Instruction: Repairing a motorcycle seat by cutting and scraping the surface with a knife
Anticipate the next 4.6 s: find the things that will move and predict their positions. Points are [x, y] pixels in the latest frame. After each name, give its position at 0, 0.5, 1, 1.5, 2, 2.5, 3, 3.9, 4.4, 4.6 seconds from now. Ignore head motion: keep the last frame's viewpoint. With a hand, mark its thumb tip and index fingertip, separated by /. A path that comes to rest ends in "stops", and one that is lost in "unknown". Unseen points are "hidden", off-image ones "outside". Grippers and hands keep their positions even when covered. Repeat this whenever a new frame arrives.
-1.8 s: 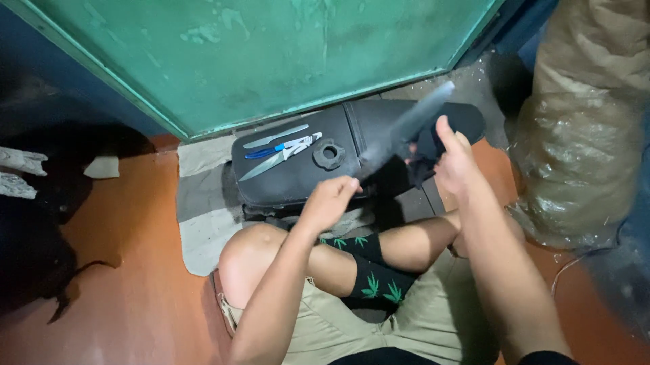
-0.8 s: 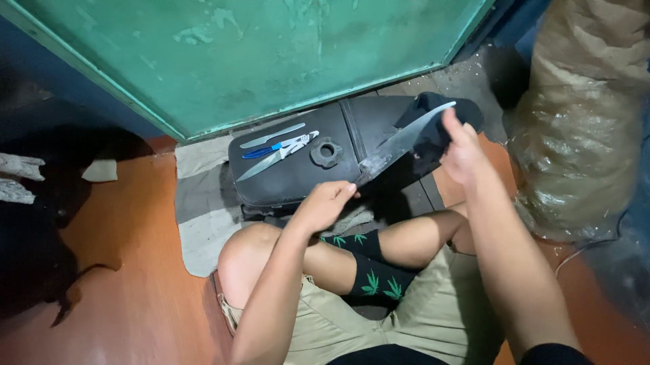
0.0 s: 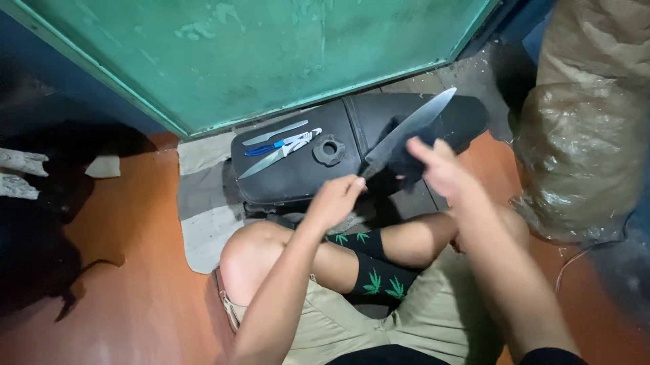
large chef's knife with black handle: [392, 143] [388, 144] [377, 140] [370, 129] [367, 130] [364, 134] [367, 137] [369, 148] [373, 151] [378, 144]
black cloth: [411, 155] [404, 159] [435, 120] [373, 151] [362, 165] [358, 167] [359, 169] [392, 139] [405, 136] [445, 119]
left hand: [363, 179]/[367, 189] [362, 181]/[363, 184] [355, 176]/[353, 177] [350, 174]/[352, 179] [346, 175]/[348, 182] [343, 176]/[344, 183] [347, 179]/[344, 186] [350, 181]/[352, 191] [351, 185]/[349, 193] [353, 182]/[353, 188]
right hand: [409, 147]/[404, 139] [395, 147]/[399, 145] [420, 136]/[447, 111] [397, 172]/[375, 138] [380, 191]/[359, 152] [379, 195]/[357, 151] [378, 198]/[353, 155] [403, 170]/[392, 119] [408, 169]/[408, 117] [430, 144]/[452, 100]

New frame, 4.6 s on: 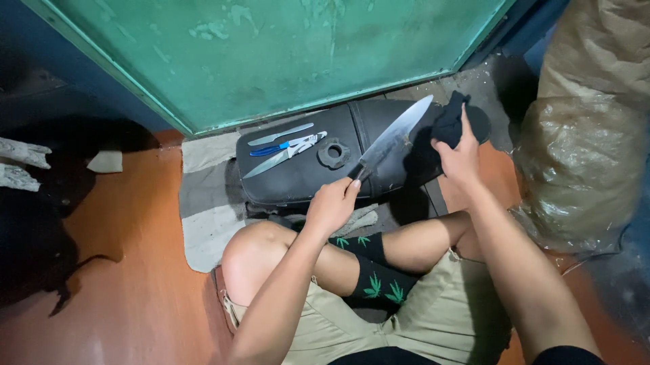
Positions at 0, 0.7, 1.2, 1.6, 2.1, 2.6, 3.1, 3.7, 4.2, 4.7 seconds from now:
large chef's knife with black handle: [383, 146] [372, 146] [369, 146] [368, 124] [355, 146] [367, 139] [368, 118] [343, 122] [336, 115] [333, 120]
black cloth: [449, 124] [394, 139] [391, 139] [368, 153] [370, 153] [430, 119] [365, 151] [358, 167] [349, 162] [353, 184]
left hand: [357, 183]/[356, 189] [355, 180]/[357, 193] [353, 180]/[353, 194] [344, 177]/[343, 189] [344, 178]/[341, 190] [346, 177]/[348, 192] [346, 175]/[353, 184] [318, 158]/[347, 178] [340, 164]/[346, 156] [335, 162]/[346, 151]
right hand: [433, 148]/[456, 105] [400, 169]/[396, 118] [398, 168]/[390, 121] [380, 180]/[365, 135] [376, 184]/[369, 133] [421, 132]/[444, 101] [368, 182]/[369, 128] [370, 192]/[359, 148] [352, 192]/[354, 145] [345, 199]/[342, 172]

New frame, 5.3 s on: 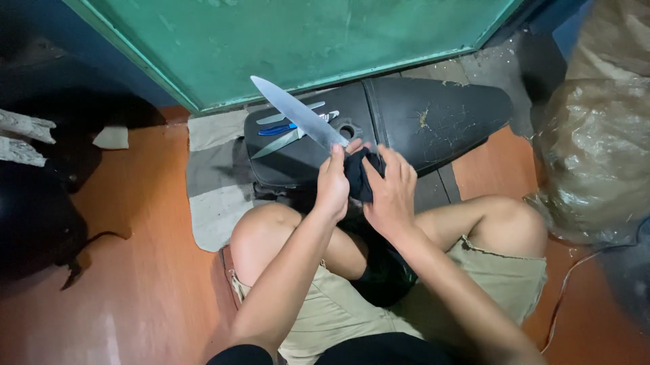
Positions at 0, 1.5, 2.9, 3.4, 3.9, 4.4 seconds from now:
large chef's knife with black handle: [316, 128] [301, 124] [382, 115] [390, 112] [389, 164] [411, 131]
black cloth: [361, 174] [358, 177] [369, 152] [372, 148] [421, 126] [385, 160]
left hand: [338, 144]/[360, 141] [319, 140]/[339, 127] [352, 148]/[370, 169] [353, 154]/[364, 170] [366, 154]/[389, 170] [369, 163]/[375, 174]
right hand: [371, 196]/[364, 160] [367, 194]/[365, 165] [358, 168]/[373, 135] [369, 172]/[369, 142] [416, 141]/[423, 118] [388, 178]/[382, 151]

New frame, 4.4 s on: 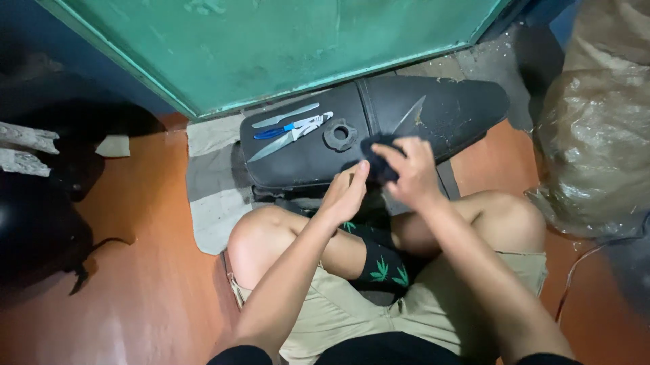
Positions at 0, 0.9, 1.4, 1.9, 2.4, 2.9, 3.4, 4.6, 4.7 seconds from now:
large chef's knife with black handle: [403, 127] [402, 126] [389, 142] [390, 129] [383, 134] [383, 139] [368, 133] [369, 132] [374, 125]
black cloth: [379, 157] [387, 156] [443, 114] [390, 151] [441, 124] [436, 114] [380, 148] [364, 157] [370, 154]
left hand: [363, 160]/[370, 172] [368, 170]/[370, 162] [373, 170]/[374, 147] [371, 168]/[370, 143] [368, 163]/[369, 138] [368, 167]/[368, 142] [355, 165]/[343, 130] [346, 173]/[329, 131] [351, 170]/[330, 132]
right hand: [383, 175]/[375, 148] [390, 171]/[378, 152] [444, 134]/[446, 102] [399, 169]/[387, 138] [435, 138]/[444, 104] [435, 136]/[438, 97] [391, 171]/[378, 133] [377, 170]/[354, 155] [388, 158]/[360, 140]

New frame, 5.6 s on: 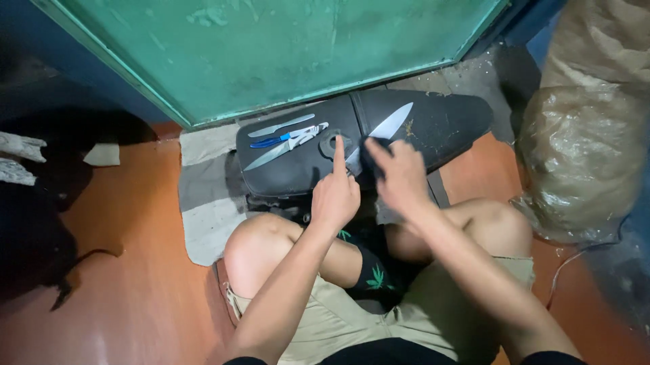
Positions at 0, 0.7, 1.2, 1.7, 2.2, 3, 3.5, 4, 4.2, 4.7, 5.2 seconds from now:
large chef's knife with black handle: [374, 136] [368, 156] [373, 153] [365, 137] [365, 150] [371, 131] [350, 135] [358, 133] [348, 128] [357, 132] [370, 157]
black cloth: [373, 159] [400, 138] [417, 138] [367, 159] [392, 138] [432, 122] [361, 119] [371, 128] [350, 161] [352, 162] [416, 112]
left hand: [349, 178]/[337, 139] [348, 183]/[337, 140] [352, 181]/[340, 141] [348, 177]/[335, 138] [349, 179]/[340, 140] [355, 167]/[357, 144] [341, 162]/[347, 147] [347, 165]/[355, 150] [339, 162]/[342, 149] [342, 168]/[346, 157] [354, 171]/[365, 160]
right hand: [383, 181]/[367, 144] [400, 162]/[402, 123] [415, 160]/[420, 120] [379, 186]/[364, 147] [391, 161]/[396, 121] [421, 131]/[444, 109] [363, 141]/[364, 104] [372, 148]/[376, 114] [361, 184]/[350, 150] [367, 189]/[354, 153] [420, 127]/[422, 97]

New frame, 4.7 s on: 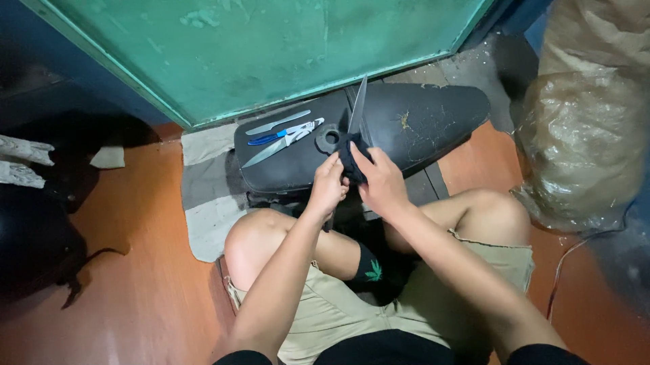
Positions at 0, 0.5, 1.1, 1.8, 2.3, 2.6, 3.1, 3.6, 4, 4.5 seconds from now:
large chef's knife with black handle: [354, 126] [367, 149] [338, 131] [350, 130] [417, 118] [404, 105] [441, 80] [378, 140] stops
black cloth: [351, 156] [415, 105] [417, 123] [432, 116] stops
gray ring-shaped sharpening stone: [330, 139] [330, 139] [330, 139] [330, 139] [339, 141] [344, 142] [375, 122] [376, 119] stops
left hand: [340, 161]/[344, 151] [352, 163]/[363, 153] [335, 152]/[336, 140] [360, 160]/[352, 143] [340, 160]/[333, 135] [350, 157]/[339, 129] [379, 138]/[370, 111] [358, 156]/[365, 124] [375, 154]/[383, 123] [371, 164]/[385, 133]
right hand: [366, 182]/[352, 146] [417, 118]/[419, 88] [406, 151]/[410, 134] [383, 173]/[380, 165] [435, 151]/[427, 149] [416, 147]/[410, 142] [440, 122]/[436, 117] [390, 175]/[386, 176] [388, 175]/[384, 176] [387, 185]/[384, 183]

